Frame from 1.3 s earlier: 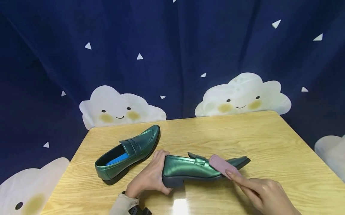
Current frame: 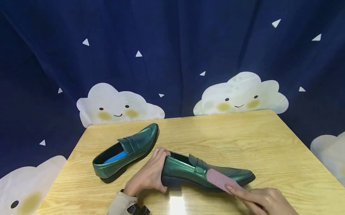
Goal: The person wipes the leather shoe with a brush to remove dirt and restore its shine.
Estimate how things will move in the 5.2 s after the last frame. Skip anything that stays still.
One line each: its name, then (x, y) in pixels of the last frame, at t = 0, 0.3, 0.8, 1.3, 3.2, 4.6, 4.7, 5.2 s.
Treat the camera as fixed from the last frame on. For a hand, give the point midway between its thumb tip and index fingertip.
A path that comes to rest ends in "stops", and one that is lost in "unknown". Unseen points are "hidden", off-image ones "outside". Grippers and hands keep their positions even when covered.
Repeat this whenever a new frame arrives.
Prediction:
pink shoe brush: (233, 188) (231, 193) (231, 186) (238, 184) (243, 195) (251, 179) (252, 178) (249, 181)
right hand: (237, 191) (236, 195) (236, 192) (239, 194) (247, 199) unknown

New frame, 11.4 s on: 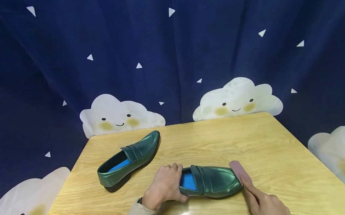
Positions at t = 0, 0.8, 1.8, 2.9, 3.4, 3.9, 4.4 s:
pink shoe brush: (246, 182) (220, 176) (222, 172) (225, 183) (228, 193) (227, 194) (208, 186)
right hand: (245, 182) (221, 174) (220, 176) (227, 187) (232, 195) (230, 196) (209, 188)

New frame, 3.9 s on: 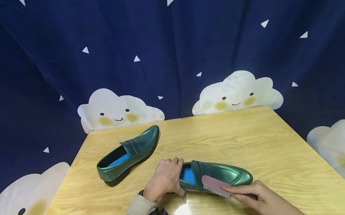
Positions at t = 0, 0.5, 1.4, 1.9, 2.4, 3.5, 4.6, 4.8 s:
green leather loafer: (209, 176) (208, 176) (208, 174) (207, 175) (207, 175) (210, 180) (201, 160) (202, 153)
pink shoe brush: (226, 189) (207, 181) (223, 180) (224, 173) (219, 166) (228, 178) (228, 180) (231, 176)
left hand: (184, 179) (183, 179) (184, 178) (185, 179) (184, 179) (186, 179) (181, 166) (182, 159)
right hand: (229, 191) (208, 183) (227, 181) (227, 174) (219, 167) (229, 181) (228, 183) (233, 177)

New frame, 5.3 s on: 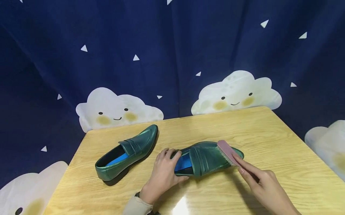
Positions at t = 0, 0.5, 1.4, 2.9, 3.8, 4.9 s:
green leather loafer: (204, 159) (204, 173) (222, 169) (221, 166) stops
pink shoe brush: (236, 159) (229, 163) (205, 168) (201, 177) (205, 169) (207, 183)
left hand: (186, 165) (177, 175) (187, 170) stops
right hand: (238, 162) (231, 166) (203, 168) (201, 178) (203, 175) (206, 178)

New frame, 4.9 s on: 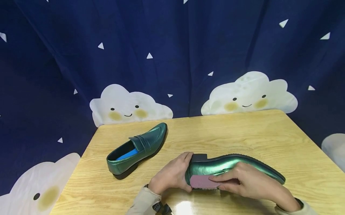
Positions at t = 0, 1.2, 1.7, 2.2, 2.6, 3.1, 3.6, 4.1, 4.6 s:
pink shoe brush: (216, 183) (216, 181) (218, 175) (218, 170) (218, 176) (218, 168) (222, 167) (225, 174) (226, 182)
right hand: (215, 178) (215, 178) (218, 175) (218, 171) (218, 174) (218, 171) (221, 171) (226, 176) (227, 179)

